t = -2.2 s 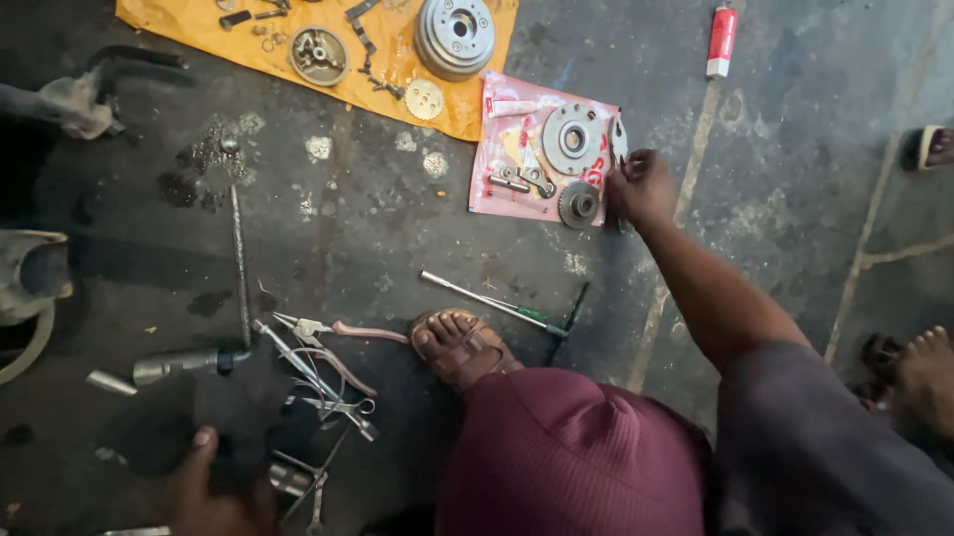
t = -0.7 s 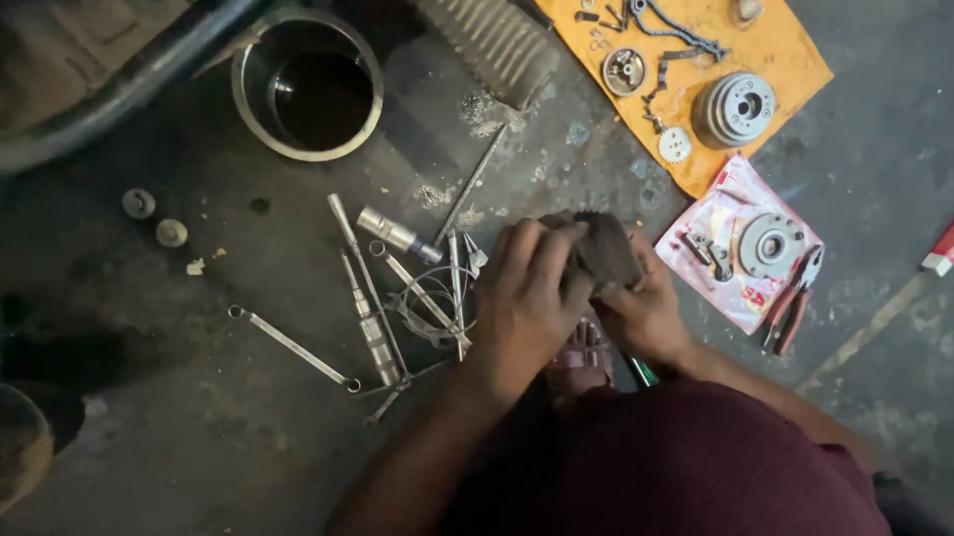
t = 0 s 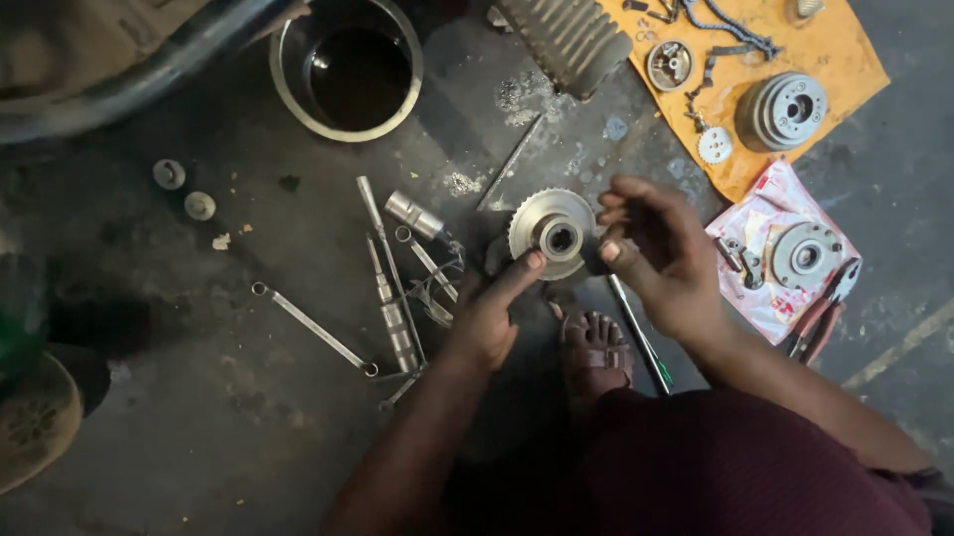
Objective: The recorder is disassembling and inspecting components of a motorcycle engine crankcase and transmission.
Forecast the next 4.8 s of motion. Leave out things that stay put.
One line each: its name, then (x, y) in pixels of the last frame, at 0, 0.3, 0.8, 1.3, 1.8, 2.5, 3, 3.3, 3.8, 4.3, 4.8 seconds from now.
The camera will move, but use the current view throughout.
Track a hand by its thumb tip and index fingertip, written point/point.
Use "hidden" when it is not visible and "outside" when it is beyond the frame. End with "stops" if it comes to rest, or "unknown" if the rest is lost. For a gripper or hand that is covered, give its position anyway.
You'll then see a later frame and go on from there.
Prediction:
toothed metal gear with hub: (553, 234) (567, 249) (573, 261) (574, 257) (577, 266) (577, 268) (594, 263) (606, 272) (789, 289) (801, 305) (826, 338)
dark cloth rag: (495, 262) (505, 270) (513, 277) (509, 276) (522, 277) (538, 271) (560, 266) (578, 278) (543, 269) (348, 357) hidden
left hand: (535, 260)/(544, 228) (566, 279)/(565, 244) (577, 290)/(557, 234) (570, 296)/(562, 243) (579, 315)/(567, 255) (582, 309)/(563, 269) (605, 297)/(576, 276) (608, 303)/(578, 265) (582, 282)/(555, 266) (372, 396)/(344, 339) outside
right hand: (600, 255)/(628, 187) (589, 265)/(583, 206) (588, 281)/(596, 230) (615, 280)/(603, 216) (614, 300)/(612, 227) (594, 300)/(605, 232) (598, 281)/(608, 238) (608, 290)/(618, 250) (800, 295)/(821, 280) (770, 241)/(788, 222) (487, 312)/(456, 283)

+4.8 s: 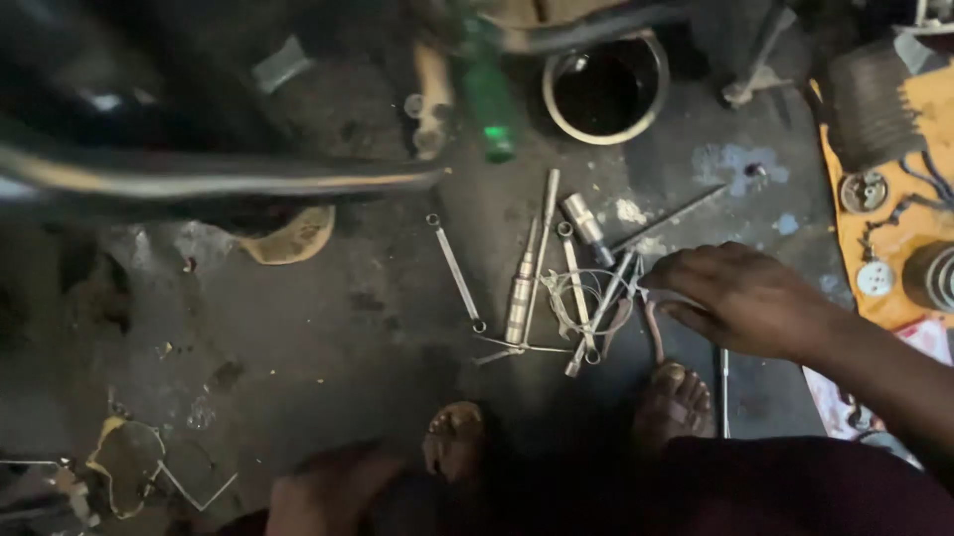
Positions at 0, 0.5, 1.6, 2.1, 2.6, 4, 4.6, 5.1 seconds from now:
left hand: (440, 460)/(429, 402) (584, 368)/(590, 343) (474, 320)/(463, 279) (576, 421)/(576, 346) (615, 492)/(667, 450) (500, 425)/(529, 363) (546, 359)/(563, 321) (602, 322)/(668, 259)
right hand: (672, 313)/(656, 280) (891, 209)/(924, 128) (896, 139)/outside (895, 140)/outside (908, 117)/outside (885, 116)/outside (869, 127)/(936, 97) (637, 411)/(664, 334)

